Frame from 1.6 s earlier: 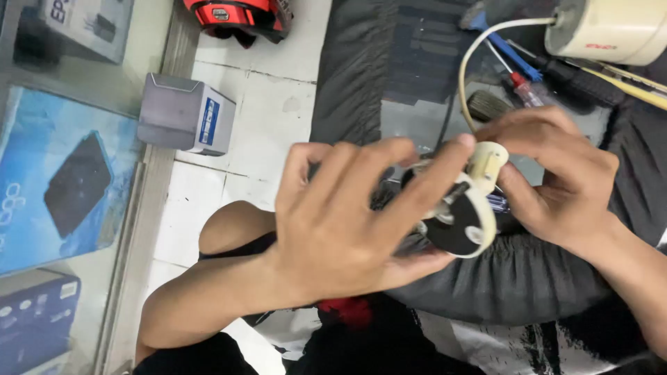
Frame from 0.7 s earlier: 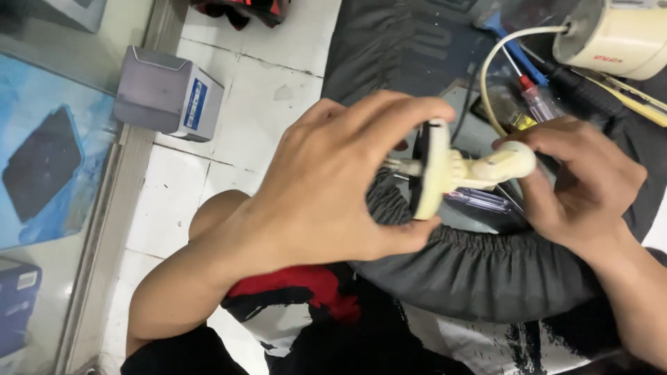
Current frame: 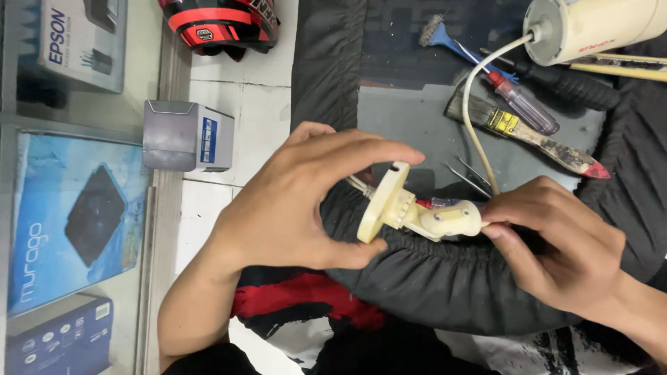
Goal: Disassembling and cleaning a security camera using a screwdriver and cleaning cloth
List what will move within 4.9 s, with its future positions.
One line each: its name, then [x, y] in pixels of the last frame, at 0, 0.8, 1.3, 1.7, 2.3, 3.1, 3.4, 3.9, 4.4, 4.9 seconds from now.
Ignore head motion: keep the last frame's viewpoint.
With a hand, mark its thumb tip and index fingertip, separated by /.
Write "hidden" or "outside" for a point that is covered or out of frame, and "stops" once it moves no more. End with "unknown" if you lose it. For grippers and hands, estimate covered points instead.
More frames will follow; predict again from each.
cream security camera body: [594, 26] [594, 26] [594, 26] [594, 26] outside [525, 190] [498, 170] [464, 123] [497, 169] [484, 165]
cream camera mounting bracket: [406, 210] [400, 189] [349, 161] [334, 153] [277, 71] [459, 35] [469, 63] [417, 54] [448, 62] [446, 58]
left hand: [384, 246]/[415, 164] [402, 228]/[383, 151] [366, 208]/[332, 127] [367, 195]/[301, 114] [309, 166]/[250, 57] [455, 67]/[473, 48] [484, 103]/[475, 87] [448, 107]/[455, 81] [471, 175]/[452, 76] [443, 183]/[448, 75]
right hand: [488, 230]/[486, 215] [483, 212]/[496, 183] [493, 197]/[501, 175] [610, 69]/[661, 29] [631, 15]/outside [604, 136]/[463, 164] [556, 149]/[458, 177] [551, 166]/[482, 168] [530, 193]/[505, 143] [514, 205]/[499, 114]

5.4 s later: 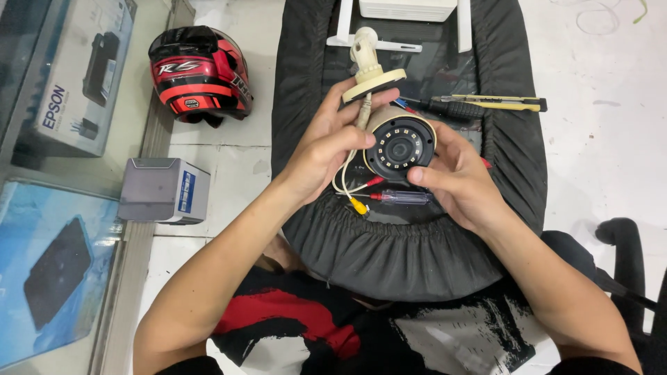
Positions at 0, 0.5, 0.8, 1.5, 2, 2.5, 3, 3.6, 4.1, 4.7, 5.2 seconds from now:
cream security camera body: [400, 142] [394, 148] [393, 149] [393, 149] [391, 149] [434, 116] [502, 98] [461, 128] [444, 167] [400, 177] [387, 183]
cream camera mounting bracket: [370, 73] [371, 73] [371, 73] [379, 81] [378, 81] [337, 71] [312, 73] [315, 64] [320, 68] [324, 102] [316, 113]
left hand: [370, 140]/[374, 79] [358, 129]/[375, 84] [358, 138]/[374, 85] [401, 175]/[375, 85] [401, 173]/[376, 85] [333, 90]/[340, 95] [271, 50]/[298, 99] [266, 67]/[345, 90] [284, 92]/[364, 65] [320, 119]/[347, 96] [316, 109]/[288, 86]
right hand: [411, 174]/[406, 123] [402, 191]/[405, 131] [404, 193]/[403, 129] [402, 195]/[401, 131] [400, 195]/[400, 131] [482, 127]/[399, 125] [557, 114]/[444, 103] [512, 122]/[432, 117] [494, 150]/[395, 148] [427, 177]/[405, 139] [380, 216]/[396, 139]

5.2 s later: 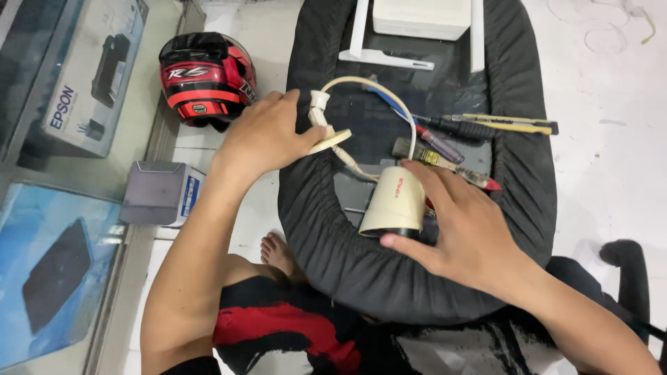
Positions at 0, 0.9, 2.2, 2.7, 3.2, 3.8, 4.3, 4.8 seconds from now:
cream security camera body: [394, 203] [378, 195] stops
left hand: [325, 128]/[297, 102] outside outside outside outside outside outside outside
right hand: [386, 240]/[405, 162] outside outside outside outside outside outside outside

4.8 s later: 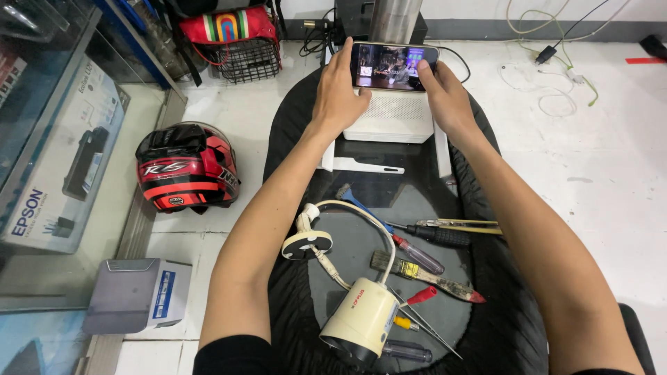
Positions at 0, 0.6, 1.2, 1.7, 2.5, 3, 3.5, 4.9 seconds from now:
left hand: [367, 91]/[347, 37] [365, 90]/[345, 37] [361, 84]/[355, 53] [361, 85]/[346, 44] stops
right hand: [422, 62]/[425, 61] [418, 64]/[414, 62] [421, 62]/[425, 87] [420, 63]/[419, 63] [419, 64]/[414, 65] [420, 66]/[413, 69] [423, 63]/[418, 75] [416, 65]/[415, 78]

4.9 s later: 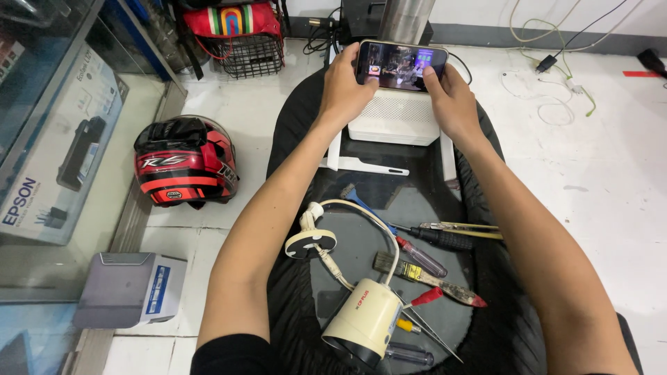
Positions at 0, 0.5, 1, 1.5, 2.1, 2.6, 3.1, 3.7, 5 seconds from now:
left hand: [373, 80]/[359, 45] [372, 78]/[362, 51] [370, 81]/[362, 49] [370, 80]/[362, 49] [369, 77]/[359, 47] [351, 87]/[358, 39] [354, 85]/[359, 38] [360, 83]/[374, 41] [372, 89]/[357, 34]
right hand: [427, 67]/[425, 80] [425, 72]/[430, 69] [423, 74]/[431, 69] [420, 78]/[429, 70] [422, 76]/[427, 69] [427, 98]/[444, 52] [420, 94]/[449, 50] [425, 93]/[455, 51] [426, 99]/[435, 64]

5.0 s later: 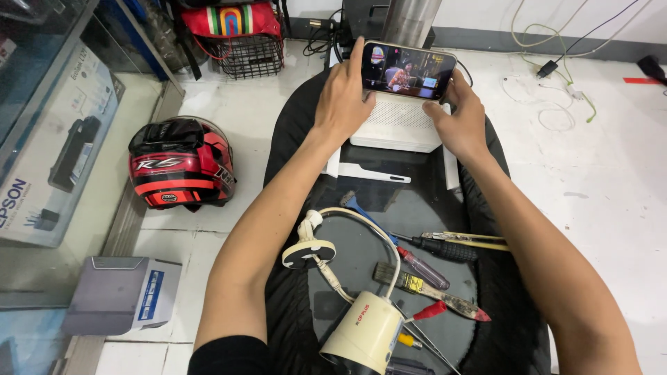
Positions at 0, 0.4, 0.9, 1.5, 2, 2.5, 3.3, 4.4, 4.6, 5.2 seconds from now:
smartphone with lit screen: [407, 71] [405, 70] [408, 69] [406, 70] [401, 71] [401, 71] [401, 94] [401, 94] hidden hidden
left hand: [373, 93]/[359, 37] [371, 93]/[363, 37] [371, 92]/[366, 36] [368, 98]/[367, 33] [366, 97]/[353, 39] [366, 94]/[350, 45] [209, 193]/[210, 175] [380, 303]/[382, 270] [386, 321]/[388, 283] [385, 326]/[389, 284]
right hand: [429, 105]/[438, 69] [424, 109]/[440, 62] [423, 108]/[439, 61] [420, 105]/[431, 70] [417, 103]/[423, 73] [418, 99]/[426, 68] [572, 207]/[604, 200] unknown

